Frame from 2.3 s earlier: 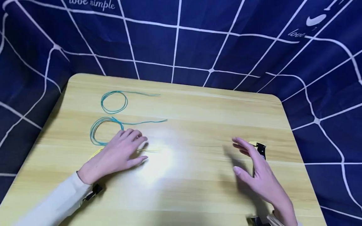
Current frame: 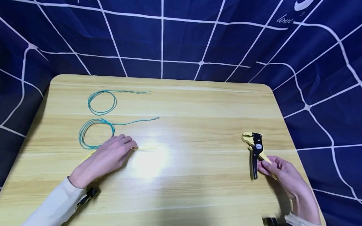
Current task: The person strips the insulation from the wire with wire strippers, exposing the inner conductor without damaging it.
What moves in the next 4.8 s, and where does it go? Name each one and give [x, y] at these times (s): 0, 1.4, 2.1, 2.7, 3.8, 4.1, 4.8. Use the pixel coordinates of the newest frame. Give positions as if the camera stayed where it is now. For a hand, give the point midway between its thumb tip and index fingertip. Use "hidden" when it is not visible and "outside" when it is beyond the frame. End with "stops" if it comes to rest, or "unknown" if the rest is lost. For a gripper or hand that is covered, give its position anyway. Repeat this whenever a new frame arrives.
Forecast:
yellow and black wire stripper: [258, 149] [253, 144] [241, 145] [230, 144] [200, 150] [190, 152] [180, 156]
left hand: [137, 150] [138, 150] [139, 151] [139, 151] [145, 150] [147, 151] [152, 152]
right hand: [269, 162] [250, 151] [236, 147] [220, 151] [198, 159] [191, 163] [184, 169]

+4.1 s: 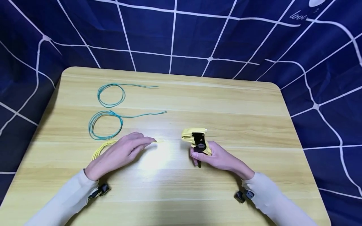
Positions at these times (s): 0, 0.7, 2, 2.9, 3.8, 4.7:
yellow and black wire stripper: [200, 145] [190, 148] [181, 148] stops
left hand: [155, 144] [160, 145] [163, 144] [162, 144] [162, 144] [162, 147]
right hand: [198, 158] [191, 163] [183, 163] stops

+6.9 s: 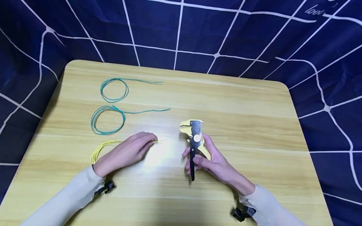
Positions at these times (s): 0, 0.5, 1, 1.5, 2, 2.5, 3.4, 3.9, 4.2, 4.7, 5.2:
yellow and black wire stripper: [196, 139] [200, 140] [203, 141] [205, 136] [204, 132] [203, 132] [202, 132] [202, 131] [202, 127] [198, 127] [191, 129]
coiled yellow wire: [102, 149] [104, 149] [112, 157] stops
left hand: [159, 144] [160, 145] [159, 134] [156, 116] [155, 113] [155, 113] [156, 113] [158, 114] [161, 116] stops
right hand: [197, 145] [202, 145] [205, 144] [208, 139] [205, 136] [204, 135] [198, 141] [197, 142] [197, 137] [193, 137] [189, 141]

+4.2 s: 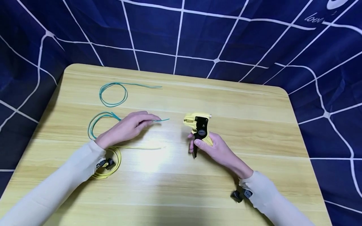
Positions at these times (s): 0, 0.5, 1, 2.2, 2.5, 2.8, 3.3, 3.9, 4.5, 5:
yellow and black wire stripper: [201, 132] [198, 132] [190, 134] [183, 133] [183, 134] [182, 134] [182, 134] [182, 136] stops
left hand: [160, 121] [162, 125] [160, 124] [162, 124] [163, 124] [163, 125] [162, 125] [164, 128] [165, 132] [162, 134]
right hand: [197, 143] [193, 142] [188, 146] [181, 147] [181, 147] [181, 148] [181, 149] [181, 150] [182, 152] [182, 153]

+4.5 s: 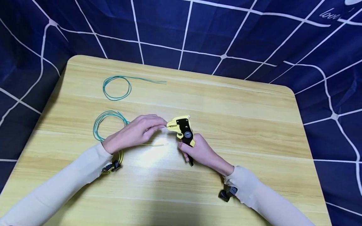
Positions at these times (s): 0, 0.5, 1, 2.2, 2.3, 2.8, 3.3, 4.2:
yellow and black wire stripper: [186, 134] [186, 135] [187, 134] [190, 133] [191, 133] [197, 131] [204, 125] [204, 120]
larger teal wire coil: [110, 125] [110, 125] [111, 125] [106, 127] [106, 127] [103, 126] [102, 124] [107, 130]
left hand: [169, 128] [166, 130] [166, 131] [166, 127] [166, 127] [163, 129] [161, 129] [152, 90]
right hand: [185, 149] [186, 150] [186, 150] [187, 147] [187, 144] [199, 137] [205, 132] [205, 124]

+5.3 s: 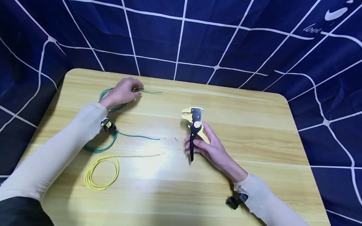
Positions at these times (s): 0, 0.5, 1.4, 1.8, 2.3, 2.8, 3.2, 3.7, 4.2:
yellow and black wire stripper: [197, 126] [195, 122] [183, 114] [180, 113] [181, 111] [178, 110] [173, 110] stops
smaller teal wire coil: [110, 98] [113, 99] [114, 104] [113, 105] [114, 105] [112, 105] [110, 105] stops
left hand: [146, 90] [150, 95] [159, 96] [161, 96] [161, 97] [160, 99] stops
right hand: [199, 131] [197, 126] [184, 116] [181, 116] [183, 113] [177, 115] [173, 116] [173, 117] [170, 119]

